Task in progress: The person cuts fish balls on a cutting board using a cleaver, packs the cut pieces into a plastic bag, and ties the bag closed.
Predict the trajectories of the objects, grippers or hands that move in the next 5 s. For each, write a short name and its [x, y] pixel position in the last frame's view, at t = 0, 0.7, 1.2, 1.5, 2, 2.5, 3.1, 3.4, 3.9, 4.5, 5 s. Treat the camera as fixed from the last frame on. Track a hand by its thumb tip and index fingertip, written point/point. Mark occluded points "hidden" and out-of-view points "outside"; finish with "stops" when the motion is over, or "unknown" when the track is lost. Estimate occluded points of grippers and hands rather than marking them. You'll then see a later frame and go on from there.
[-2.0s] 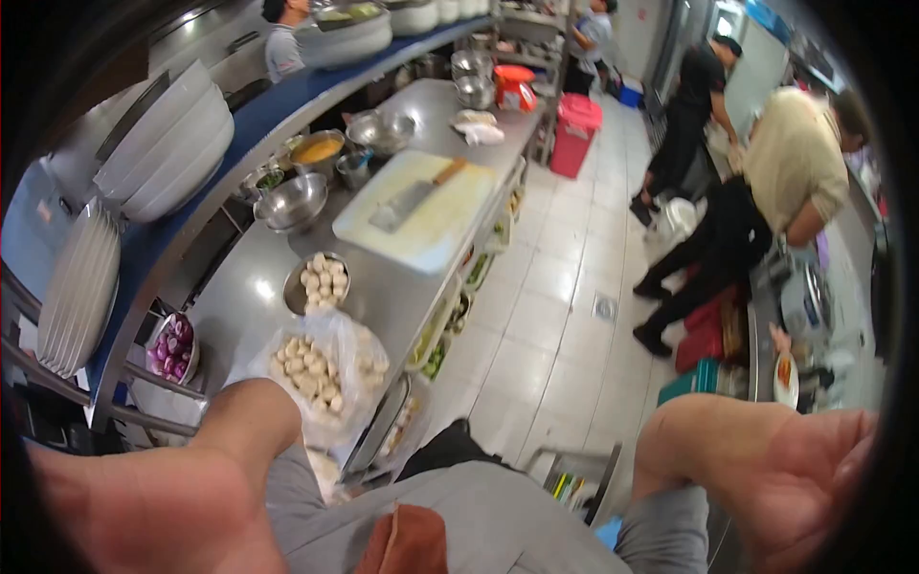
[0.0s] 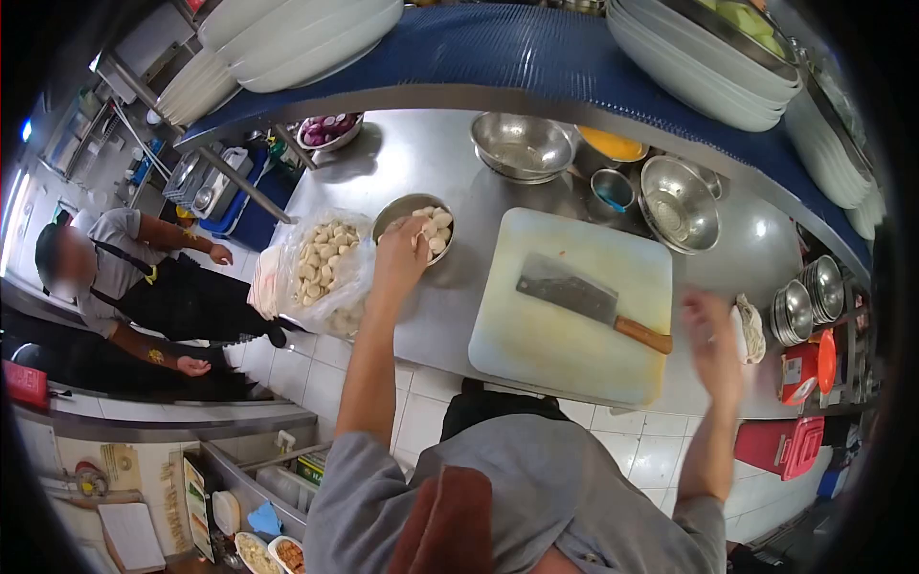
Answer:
cleaver with wooden handle: [586, 300] [573, 319] [592, 319] [589, 313] [571, 313] [571, 308] [571, 302] [569, 309] [570, 332] [577, 288] [592, 305]
handful of white fish balls: hidden [447, 220] [546, 310] [549, 316] [567, 318] [562, 325] [567, 324] [564, 317] [563, 317] [562, 316] hidden
left hand: [427, 240]/[432, 220] [442, 231]/[454, 215] [546, 320]/[549, 299] [547, 335]/[544, 300] [553, 336]/[558, 315] [547, 332]/[556, 314] [553, 334]/[560, 315] [553, 333]/[557, 315] [553, 333]/[558, 316] [553, 330]/[557, 298] [547, 302]/[548, 298]
right hand: [686, 328]/[689, 296] [605, 386]/[611, 344] [598, 378]/[600, 366] [600, 358]/[608, 344] [592, 361]/[599, 348] [586, 358]/[590, 345] [587, 361]/[593, 340] [585, 361]/[591, 339] [586, 388]/[593, 364] [586, 346]/[592, 326] [597, 355]/[602, 342]

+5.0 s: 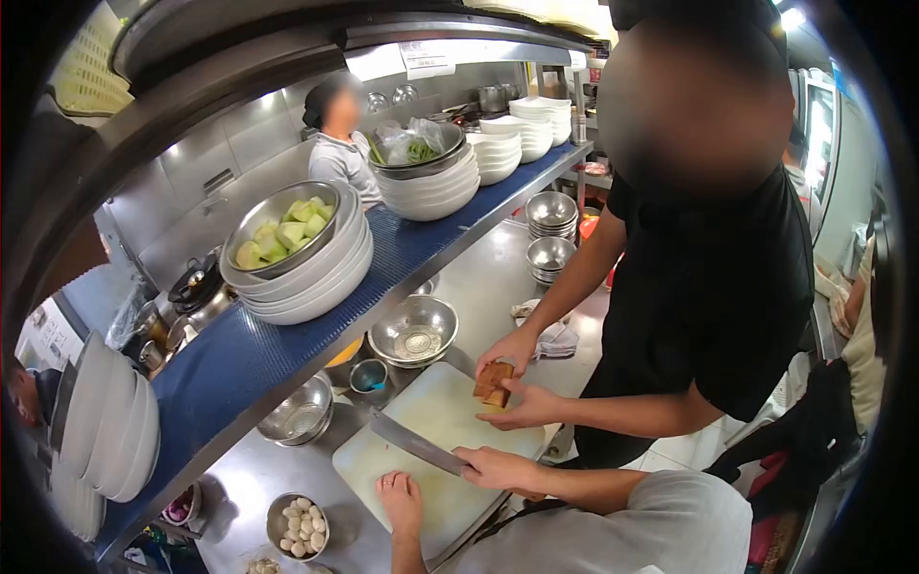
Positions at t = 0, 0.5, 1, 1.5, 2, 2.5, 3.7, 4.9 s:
cleaver with wooden handle: [431, 452] [452, 452] [456, 450] [441, 435] [448, 421] [476, 402] [452, 418] [425, 437]
left hand: [411, 481]/[408, 478] [406, 483]/[402, 476] [408, 481]/[390, 465] [489, 445]/[479, 421] [493, 431]/[480, 404] [481, 445]/[482, 431] [300, 517]/[300, 515] [406, 432]/[409, 410]
right hand: [462, 471]/[457, 461] [477, 474]/[471, 462] [482, 471]/[483, 464] [462, 464]/[455, 458] [472, 458]/[466, 454] [488, 438]/[483, 438] [495, 450]/[490, 439] [472, 475]/[471, 462]

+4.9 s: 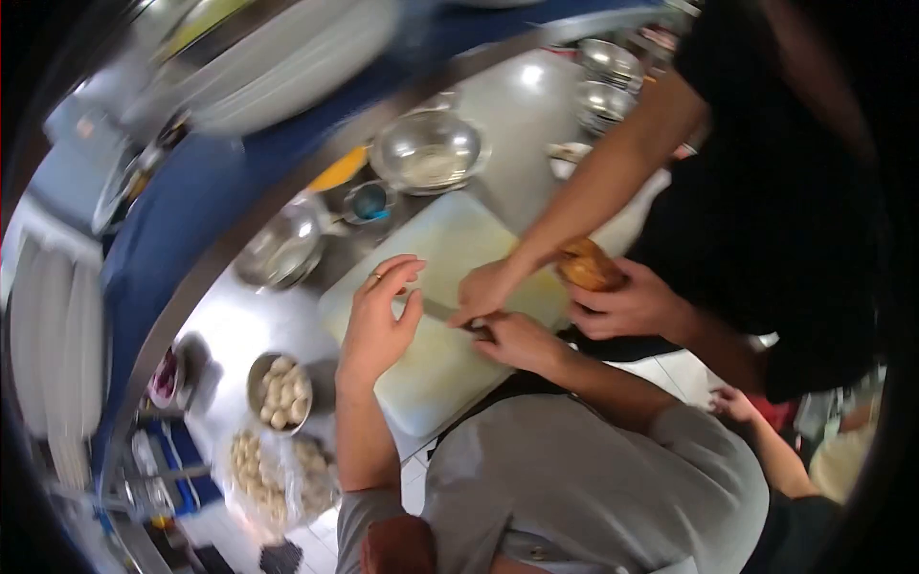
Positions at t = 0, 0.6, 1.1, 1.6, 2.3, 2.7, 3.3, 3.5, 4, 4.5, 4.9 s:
cleaver with wooden handle: [442, 311] [419, 344] stops
left hand: [412, 290]/[419, 259] [278, 396]/[272, 376] [275, 394]/[269, 376] [288, 399]/[277, 374] [317, 415]/[308, 397] [367, 414]/[362, 410] [367, 405]/[362, 402] stops
right hand: [481, 344]/[482, 326] [511, 350]/[506, 343] [548, 404]/[546, 403] [576, 414]/[578, 412] [572, 423]/[574, 419] [540, 409]/[538, 407] [541, 395]/[541, 389] [532, 384]/[530, 381] [547, 389]/[549, 386] [547, 390]/[550, 386] [536, 378]/[527, 372]

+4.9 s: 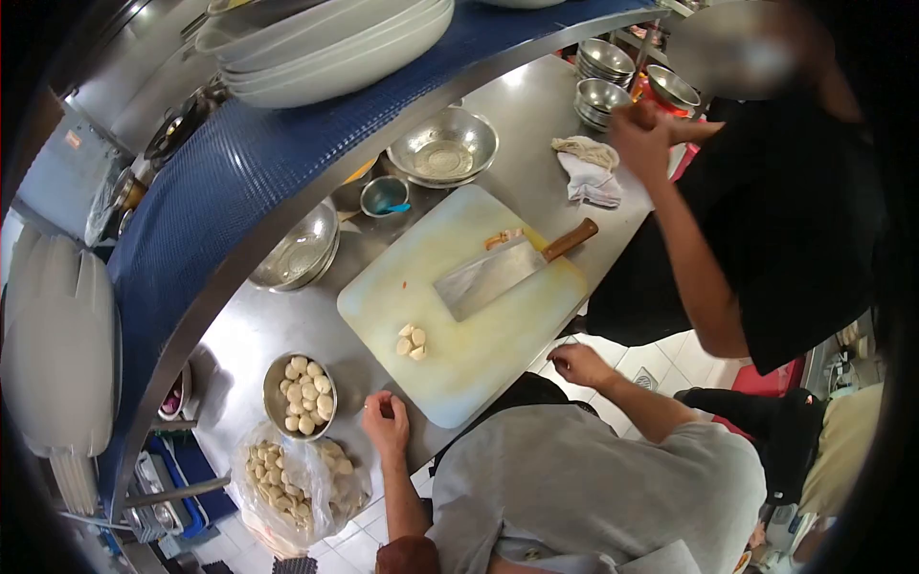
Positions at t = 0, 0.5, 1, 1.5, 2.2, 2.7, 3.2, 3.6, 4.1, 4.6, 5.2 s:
cleaver with wooden handle: [505, 270] [503, 276] [482, 301] [443, 353] [440, 355] [435, 352] [437, 363] [435, 366] [421, 361] [405, 339] [427, 350]
handful of white fish balls: hidden hidden [303, 389] [302, 385] [419, 362] [423, 362] [425, 363] [425, 365] [417, 363] [411, 359] hidden
left hand: [393, 398]/[390, 397] [417, 368]/[399, 336] [309, 399]/[297, 380] [315, 403]/[301, 384] [433, 372]/[416, 359] [434, 376]/[423, 366] [432, 373]/[423, 362] [430, 374]/[420, 363] [424, 372]/[413, 364] [421, 372]/[408, 365] [330, 392]/[320, 372]
right hand: [558, 362]/[549, 357] [570, 260]/[534, 238] [557, 338]/[542, 314] [510, 373]/[499, 357] [497, 381]/[502, 367] [493, 376]/[478, 360] [499, 390]/[484, 370] [498, 395]/[485, 375] [479, 385]/[467, 368] [464, 364]/[455, 351] [479, 367]/[475, 355]

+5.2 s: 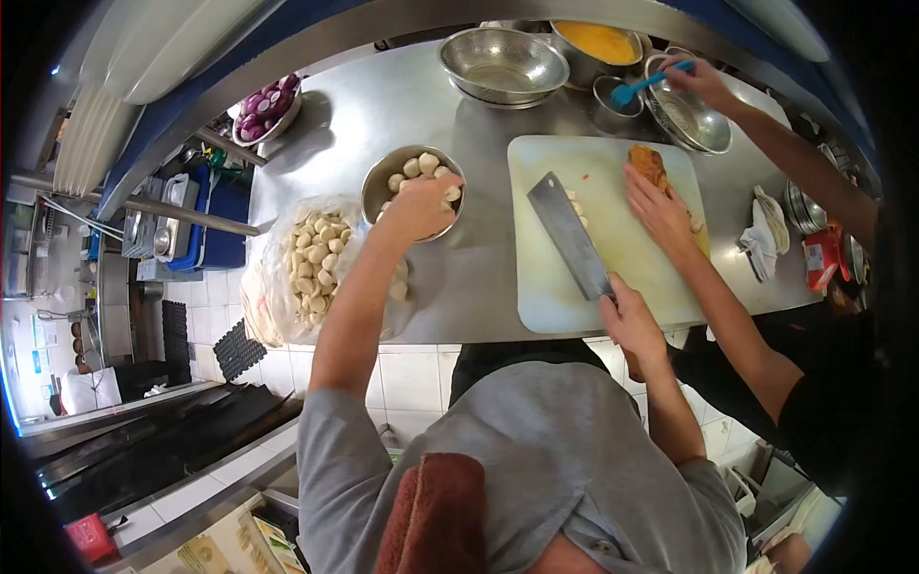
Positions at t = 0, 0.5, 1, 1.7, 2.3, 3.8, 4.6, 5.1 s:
cleaver with wooden handle: [576, 247] [577, 245] [577, 247] [573, 259] [569, 223] [582, 248] [583, 245] [580, 262]
handful of white fish balls: [448, 187] [528, 224] [549, 247] [554, 249] [556, 245] hidden hidden hidden
handful of white fish balls: hidden hidden hidden hidden hidden [552, 232] [558, 248] [560, 255]
left hand: [451, 213]/[454, 187] [540, 241]/[536, 222] [550, 273]/[550, 234] [548, 260]/[546, 245] [555, 260]/[554, 245] [549, 261]/[568, 242] [558, 268]/[558, 257] [557, 266]/[557, 255]
right hand: [602, 300]/[604, 287] [600, 298]/[603, 295] [600, 301]/[603, 288] [598, 326]/[603, 306] [592, 281]/[596, 266] [604, 298]/[609, 297] [604, 305]/[609, 293] [607, 330]/[610, 308]

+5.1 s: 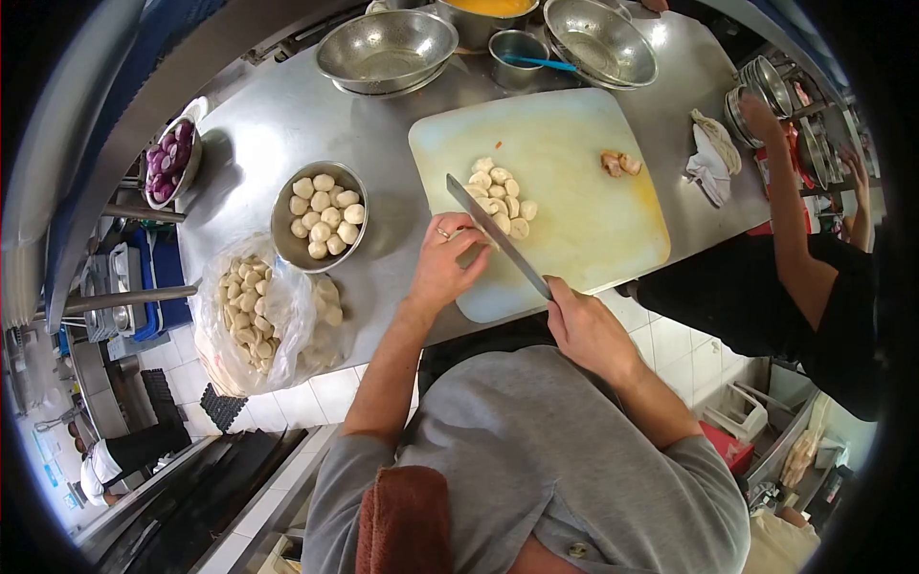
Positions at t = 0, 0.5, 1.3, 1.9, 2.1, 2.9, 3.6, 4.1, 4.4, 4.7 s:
cleaver with wooden handle: [505, 244] [498, 242] [491, 242] [504, 232] [505, 230] [531, 216] [526, 210] [530, 237] [521, 229] [503, 199]
handful of white fish balls: hidden hidden hidden [338, 221] [335, 224] [495, 213] [509, 222] stops
left hand: [486, 250]/[481, 240] [482, 251]/[481, 237] [336, 226]/[338, 205] [342, 233]/[345, 215] [337, 243]/[340, 219] [508, 224]/[498, 197] [504, 238]/[504, 219] stops
right hand: [553, 309]/[551, 285] [545, 306]/[543, 280] [539, 285]/[541, 274] [541, 279]/[541, 265] [540, 274]/[543, 261] [560, 269]/[563, 252] [562, 271]/[564, 252] [576, 308]/[574, 280] [567, 297]/[565, 272] [540, 256]/[542, 239]

